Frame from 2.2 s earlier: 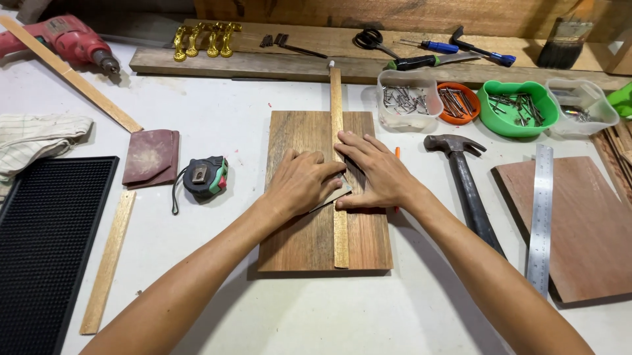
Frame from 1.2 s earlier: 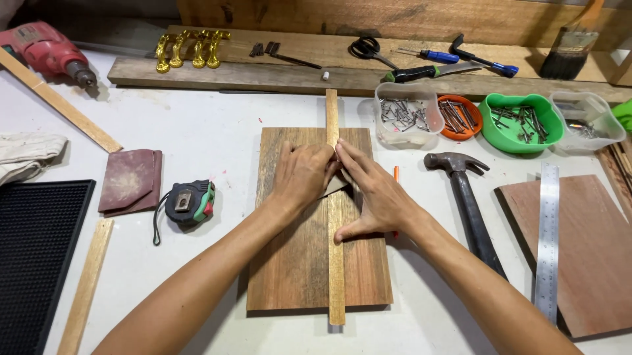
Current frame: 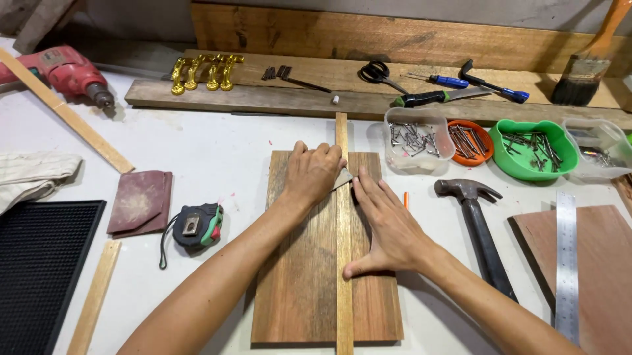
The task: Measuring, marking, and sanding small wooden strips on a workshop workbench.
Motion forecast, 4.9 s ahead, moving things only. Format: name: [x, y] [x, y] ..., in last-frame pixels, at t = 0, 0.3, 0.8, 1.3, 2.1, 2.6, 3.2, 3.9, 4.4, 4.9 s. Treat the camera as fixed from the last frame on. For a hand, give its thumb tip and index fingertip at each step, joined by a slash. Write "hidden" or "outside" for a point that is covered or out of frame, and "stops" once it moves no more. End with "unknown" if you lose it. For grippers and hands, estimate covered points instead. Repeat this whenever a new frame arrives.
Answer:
long thin wooden strip: [344, 232] [343, 216] [345, 235] [345, 232] [344, 229] [344, 227] [343, 192] [345, 211] stops
small folded sandpaper piece: [341, 177] [345, 155] [347, 241] [346, 229] [346, 233] [346, 234] [346, 205] [345, 255] [348, 275] [347, 249]
left hand: [345, 161]/[332, 163] [349, 141]/[337, 141] [356, 223]/[342, 217] [353, 211]/[338, 209] [353, 217]/[338, 214] [353, 218]/[341, 209] [353, 189]/[343, 182] [356, 238]/[335, 237] [365, 260]/[344, 253] [358, 228]/[338, 230]
right hand: [344, 279]/[361, 178] [346, 274]/[361, 176] [346, 280]/[349, 201] [346, 277]/[352, 201] [346, 272]/[350, 193] [345, 270]/[351, 192] [343, 230]/[347, 170] [358, 224]/[348, 187] [358, 218]/[346, 187] [356, 226]/[345, 186]

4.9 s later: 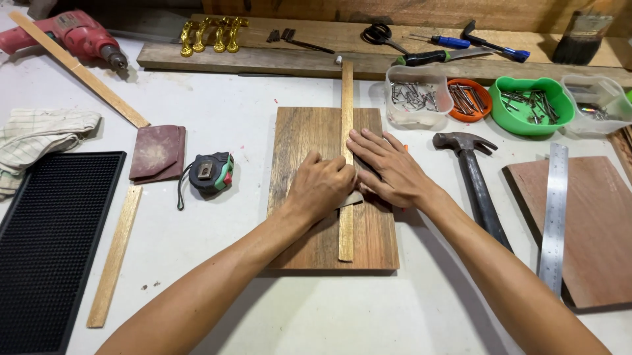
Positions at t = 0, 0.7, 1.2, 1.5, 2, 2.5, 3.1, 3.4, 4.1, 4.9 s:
small folded sandpaper piece: [350, 197] [353, 118] [347, 190] [352, 173] [352, 161] [353, 101] [356, 134] [352, 194] [350, 122] [351, 196]
left hand: [361, 178]/[342, 181] [357, 101]/[343, 107] [355, 173]/[342, 176] [357, 157]/[342, 160] [355, 145]/[342, 146] [358, 86]/[346, 89] [347, 140]/[353, 132] [346, 199]/[356, 190] [338, 131]/[355, 124] [339, 201]/[354, 191]
right hand: [359, 175]/[349, 138] [350, 199]/[371, 112] [353, 205]/[355, 129] [354, 211]/[356, 131] [353, 208]/[362, 123] [352, 205]/[368, 122] [353, 213]/[371, 126] [354, 211]/[360, 132] [353, 211]/[369, 122] [355, 211]/[361, 131]

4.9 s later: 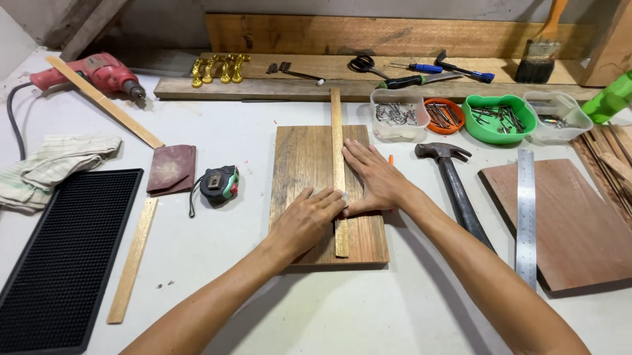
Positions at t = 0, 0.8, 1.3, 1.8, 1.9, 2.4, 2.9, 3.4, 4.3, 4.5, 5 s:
small folded sandpaper piece: [340, 204] [336, 131] [334, 185] [335, 179] [334, 165] [335, 135] [337, 200] [339, 152] [344, 167] [340, 200] [336, 210]
left hand: [329, 209]/[343, 199] [332, 135]/[340, 134] [330, 192]/[337, 188] [332, 184]/[338, 184] [335, 175]/[339, 174] [330, 139]/[338, 140] [328, 205]/[337, 198] [333, 158]/[338, 158] [341, 175]/[347, 172] [335, 207]/[344, 200] [349, 223]/[344, 207]
right hand: [345, 218]/[347, 146] [346, 221]/[354, 143] [346, 214]/[343, 147] [346, 216]/[347, 147] [345, 217]/[348, 147] [342, 220]/[351, 147] [345, 222]/[343, 153] [343, 220]/[356, 147] [346, 219]/[356, 146] [346, 217]/[346, 167] [351, 265]/[344, 189]

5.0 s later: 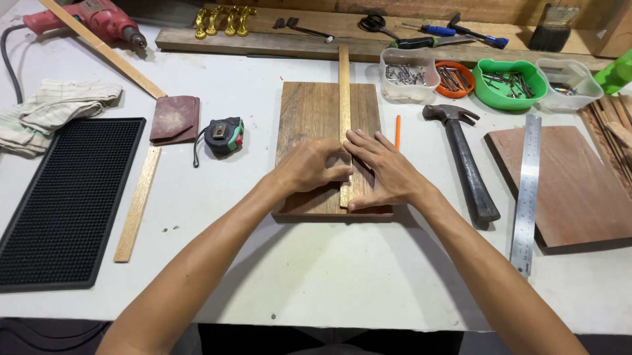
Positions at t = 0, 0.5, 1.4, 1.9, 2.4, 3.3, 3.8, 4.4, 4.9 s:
long thin wooden strip: [345, 126] [349, 121] [344, 119] [339, 96] [338, 74] stops
small folded sandpaper piece: [338, 162] [344, 159] [346, 161] [341, 134] [340, 98] [340, 95] [342, 110] [343, 109] [345, 114]
left hand: [350, 175]/[346, 160] [350, 172]/[346, 156] [355, 173]/[346, 158] [348, 143]/[341, 131] [349, 105]/[341, 98] [350, 99]/[343, 92] [349, 114]/[341, 107] [350, 113]/[340, 109] [354, 120]/[351, 108]
right hand: [350, 214]/[346, 142] [351, 212]/[350, 140] [348, 210]/[346, 136] [341, 176]/[342, 109] [341, 152]/[348, 77] [337, 151]/[352, 75] [341, 151]/[345, 84] [342, 150]/[351, 83] [341, 150]/[342, 90]

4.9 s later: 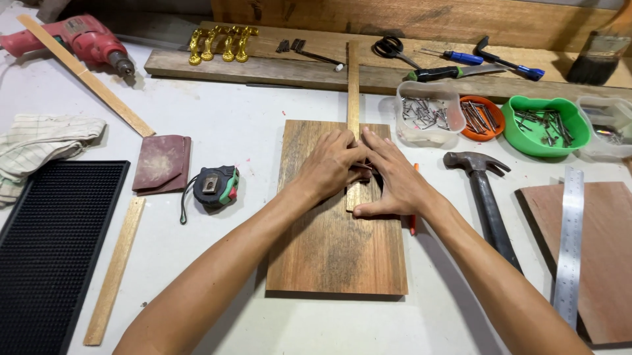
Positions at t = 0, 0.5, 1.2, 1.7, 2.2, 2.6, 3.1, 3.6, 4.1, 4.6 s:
small folded sandpaper piece: [360, 169] [361, 171] [364, 177] [359, 135] [354, 176] [356, 125] [355, 137] [349, 167] [355, 111] [359, 180]
left hand: [371, 177]/[368, 162] [370, 181]/[365, 166] [369, 186]/[359, 174] [363, 136]/[352, 130] [363, 183]/[349, 175] [364, 123]/[351, 120] [362, 135]/[349, 133] [357, 172]/[344, 167] [363, 111]/[351, 108] [368, 181]/[353, 178]
right hand: [355, 215]/[359, 141] [354, 215]/[355, 144] [356, 215]/[361, 143] [353, 213]/[374, 124] [354, 214]/[361, 140] [352, 209]/[371, 125] [355, 208]/[371, 127] [354, 213]/[365, 139] [355, 208]/[372, 130] [356, 215]/[364, 139]

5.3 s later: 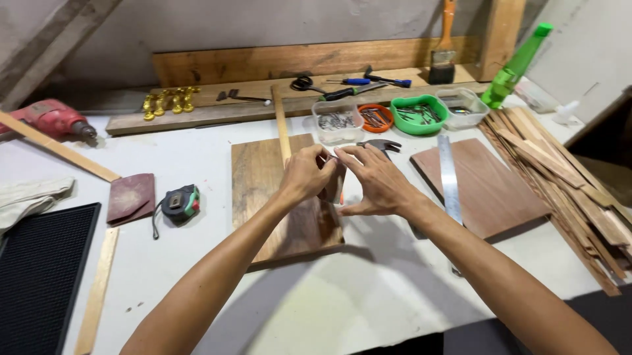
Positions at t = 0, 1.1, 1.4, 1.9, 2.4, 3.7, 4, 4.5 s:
long thin wooden strip: [284, 144] [284, 144] [284, 144] [278, 136] [270, 133] [274, 173] [270, 173] [275, 167]
small folded sandpaper piece: [324, 160] [366, 205] stops
left hand: [335, 159]/[330, 158] [340, 180]/[331, 169] [296, 160]/[285, 152] [280, 168]/[272, 169] [274, 158]/[270, 160] [280, 209]/[274, 198] [278, 210]/[274, 195] [329, 193]/[324, 172]
right hand: [340, 212]/[338, 148] [368, 198]/[346, 163] [330, 168]/[306, 151] [305, 171]/[284, 157] [303, 174]/[277, 155] [292, 200]/[271, 180] [284, 205]/[272, 187] [348, 194]/[340, 168]

